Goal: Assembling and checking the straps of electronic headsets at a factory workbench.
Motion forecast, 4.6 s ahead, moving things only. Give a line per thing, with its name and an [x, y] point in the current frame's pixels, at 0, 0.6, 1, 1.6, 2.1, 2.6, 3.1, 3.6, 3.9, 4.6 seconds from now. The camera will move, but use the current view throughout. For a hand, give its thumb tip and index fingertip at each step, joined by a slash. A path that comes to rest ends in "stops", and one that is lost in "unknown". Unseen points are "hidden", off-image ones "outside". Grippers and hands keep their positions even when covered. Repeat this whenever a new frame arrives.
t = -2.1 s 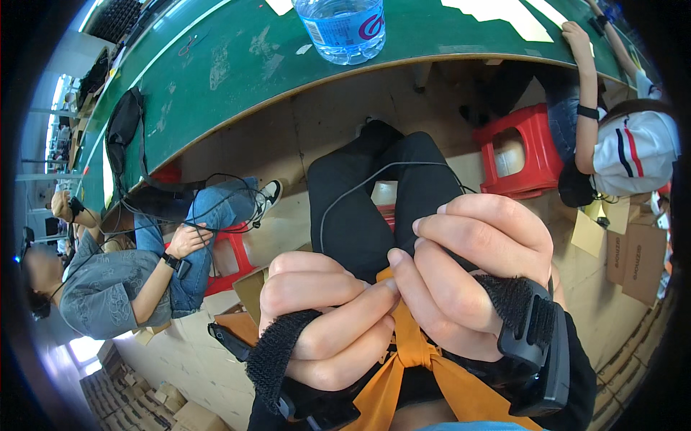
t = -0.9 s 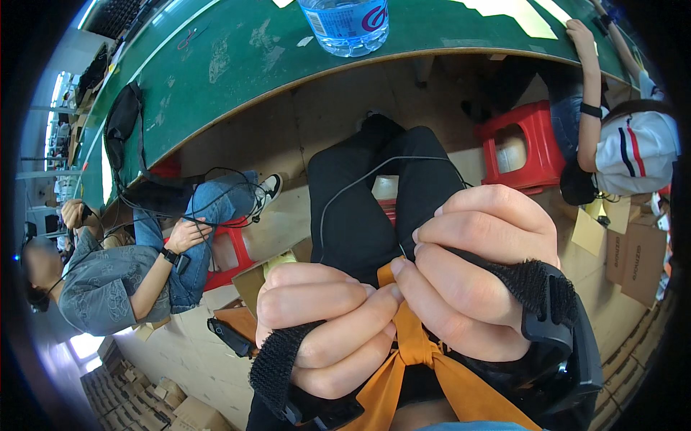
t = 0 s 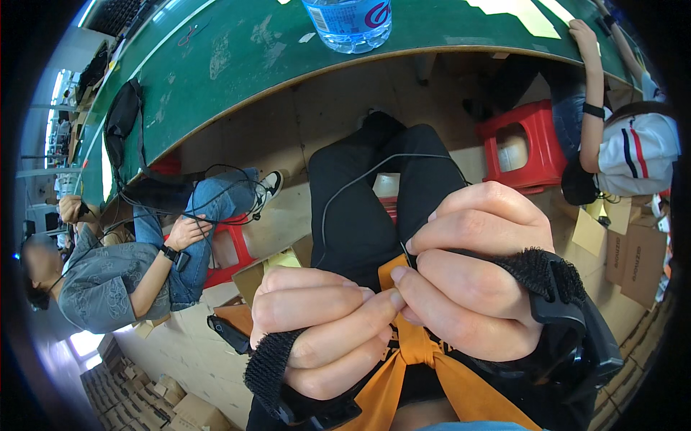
left hand: [388, 312]/[389, 334] [397, 315]/[389, 332] [394, 305]/[395, 308] [403, 305]/[392, 317] [399, 301]/[373, 311] [395, 306]/[367, 315] [388, 306]/[370, 312] [394, 264]/[388, 257] [389, 264]/[390, 254] [387, 273]/[322, 302]
right hand: [413, 299]/[412, 290] [413, 298]/[409, 288] [417, 261]/[410, 260] [419, 286]/[411, 271] [405, 284]/[403, 270] [409, 290]/[411, 280] [403, 282]/[402, 276] [417, 239]/[400, 226] [409, 235]/[394, 220] [397, 282]/[382, 255]

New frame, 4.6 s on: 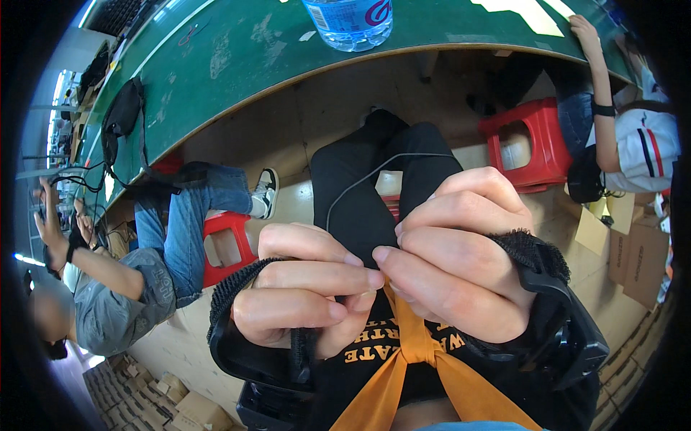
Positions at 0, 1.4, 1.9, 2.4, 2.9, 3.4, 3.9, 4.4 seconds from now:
left hand: [388, 278]/[323, 308] [388, 191]/[385, 171] [388, 190]/[387, 175] [390, 193]/[388, 179] [389, 188]/[384, 176] [392, 188]/[390, 177] [392, 185]/[389, 169] [395, 193]/[390, 179]
right hand: [399, 286]/[383, 262] [400, 151]/[394, 159] stops

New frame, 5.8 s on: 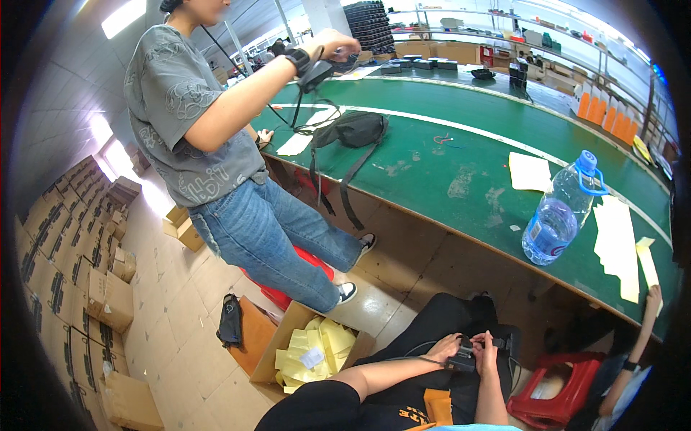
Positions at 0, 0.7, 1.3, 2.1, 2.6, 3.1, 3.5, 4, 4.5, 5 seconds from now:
left hand: [459, 359]/[464, 345] [468, 351]/[464, 345] stops
right hand: [486, 332]/[478, 337] [467, 346]/[472, 341] stops

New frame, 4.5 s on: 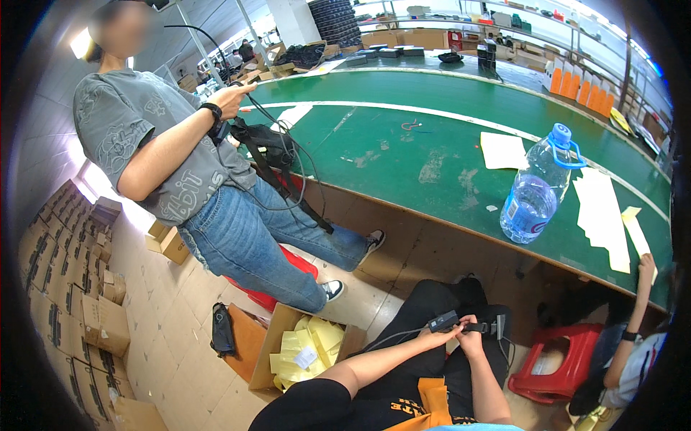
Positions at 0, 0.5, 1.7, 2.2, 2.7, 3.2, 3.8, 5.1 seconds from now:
left hand: [457, 331]/[458, 329] [460, 332]/[458, 329] [461, 334]/[455, 330] [460, 333]/[453, 330] [460, 333]/[452, 329] [456, 332]/[451, 332] [444, 324]/[439, 323] [447, 322]/[439, 328]

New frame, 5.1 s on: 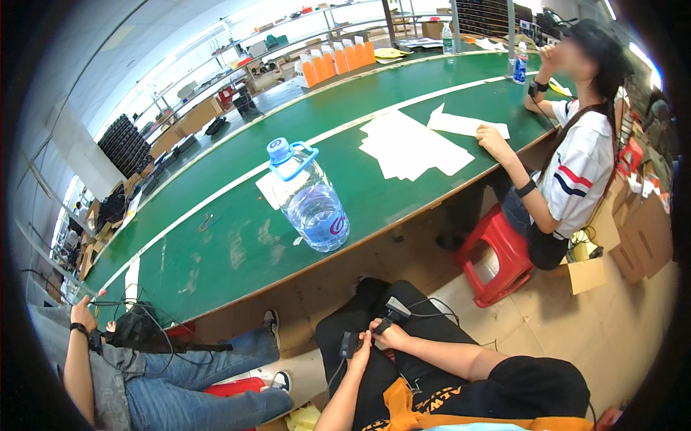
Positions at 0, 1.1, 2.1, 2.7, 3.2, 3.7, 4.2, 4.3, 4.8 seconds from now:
left hand: [368, 332]/[369, 341] [368, 331]/[369, 340] [369, 332]/[371, 337] [371, 333]/[372, 336] [375, 334]/[371, 328] [377, 336]/[372, 330] [386, 344]/[373, 327] stops

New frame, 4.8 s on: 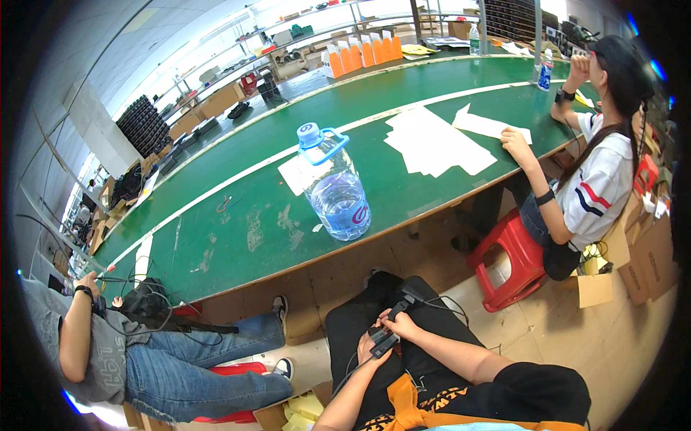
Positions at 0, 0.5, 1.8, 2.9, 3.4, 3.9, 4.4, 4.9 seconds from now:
right hand: [383, 319]/[380, 321] [381, 322]/[380, 325] [385, 319]/[381, 324] [386, 314]/[382, 317] [390, 310]/[385, 314] [391, 314]/[388, 315] [391, 316]/[388, 318] [391, 312]/[390, 311]

